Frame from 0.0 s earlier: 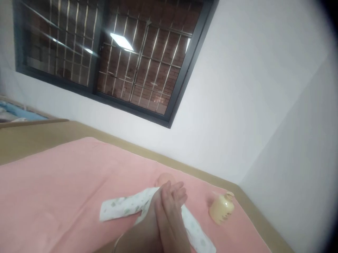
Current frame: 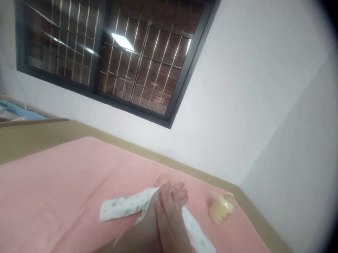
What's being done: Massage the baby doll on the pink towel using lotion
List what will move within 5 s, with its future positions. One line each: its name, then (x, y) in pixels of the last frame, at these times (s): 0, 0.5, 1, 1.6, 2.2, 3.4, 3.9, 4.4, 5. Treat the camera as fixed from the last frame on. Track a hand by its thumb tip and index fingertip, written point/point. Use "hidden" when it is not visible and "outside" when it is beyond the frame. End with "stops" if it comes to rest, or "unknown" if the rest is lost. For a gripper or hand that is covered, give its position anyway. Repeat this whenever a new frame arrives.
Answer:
right hand: (142, 221)/(145, 189) (136, 204)/(137, 182) (141, 230)/(132, 210) (160, 211)/(156, 186) (151, 224)/(151, 192) (152, 223)/(165, 181) (150, 230)/(160, 193) (143, 229)/(151, 199) (169, 213)/(171, 181)

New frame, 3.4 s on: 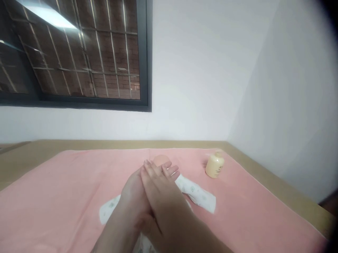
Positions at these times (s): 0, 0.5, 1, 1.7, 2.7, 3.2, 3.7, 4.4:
left hand: (140, 169)/(148, 157) (155, 168)/(168, 156) (136, 179)/(153, 167) (147, 166)/(156, 158) unknown
right hand: (135, 219)/(141, 170) (135, 226)/(134, 187) (128, 227)/(129, 195) (149, 202)/(148, 168) unknown

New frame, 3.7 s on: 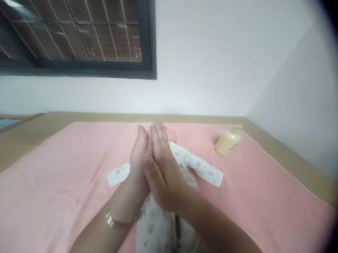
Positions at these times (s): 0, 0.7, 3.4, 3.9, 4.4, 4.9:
baby doll in white patterned onesie: (169, 197) (169, 197) (160, 178) stops
left hand: (135, 126)/(153, 120) (135, 144)/(136, 126) unknown
right hand: (144, 161)/(152, 126) (112, 166)/(127, 120) (162, 173)/(156, 162) (165, 160)/(158, 158) (159, 162)/(155, 152) (155, 167)/(147, 162)

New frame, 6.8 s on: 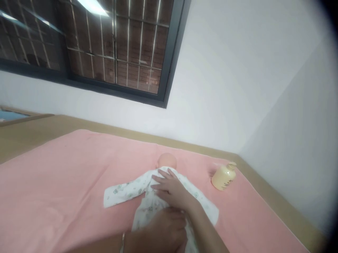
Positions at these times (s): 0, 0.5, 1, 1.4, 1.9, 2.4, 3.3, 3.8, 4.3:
baby doll in white patterned onesie: (161, 200) (161, 199) (162, 201) (163, 201) (166, 195) (167, 192) (163, 202) (165, 205) (164, 206)
right hand: (156, 192)/(149, 189) (167, 188)/(164, 174) (161, 185)/(156, 176) (167, 184)/(166, 170) (175, 182)/(174, 176) (171, 169)/(172, 177) (178, 172)/(176, 177) (173, 171)/(175, 178) (173, 176)/(173, 178)

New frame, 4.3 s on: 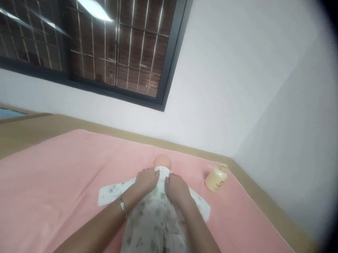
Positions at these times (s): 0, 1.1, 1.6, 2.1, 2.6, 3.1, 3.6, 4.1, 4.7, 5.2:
left hand: (158, 170)/(154, 176) (162, 174)/(158, 177) (163, 177)/(156, 178) (163, 174)/(157, 177) (160, 171)/(157, 176) (163, 174)/(157, 178) (163, 175)/(155, 179) (164, 176)/(156, 181) (164, 174)/(158, 180) (165, 173)/(159, 178)

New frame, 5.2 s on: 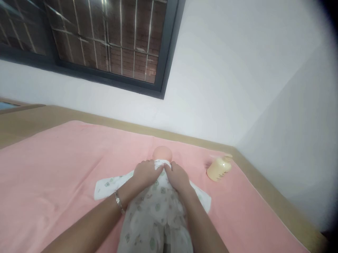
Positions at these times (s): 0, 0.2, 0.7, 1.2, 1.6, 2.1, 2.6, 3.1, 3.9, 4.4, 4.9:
left hand: (164, 165)/(158, 170) (163, 163)/(157, 168) (161, 163)/(156, 164) (161, 163)/(158, 164) (161, 163)/(158, 165) (162, 163)/(159, 164) (163, 162)/(159, 163) (161, 161)/(155, 165) (164, 165)/(158, 168) stops

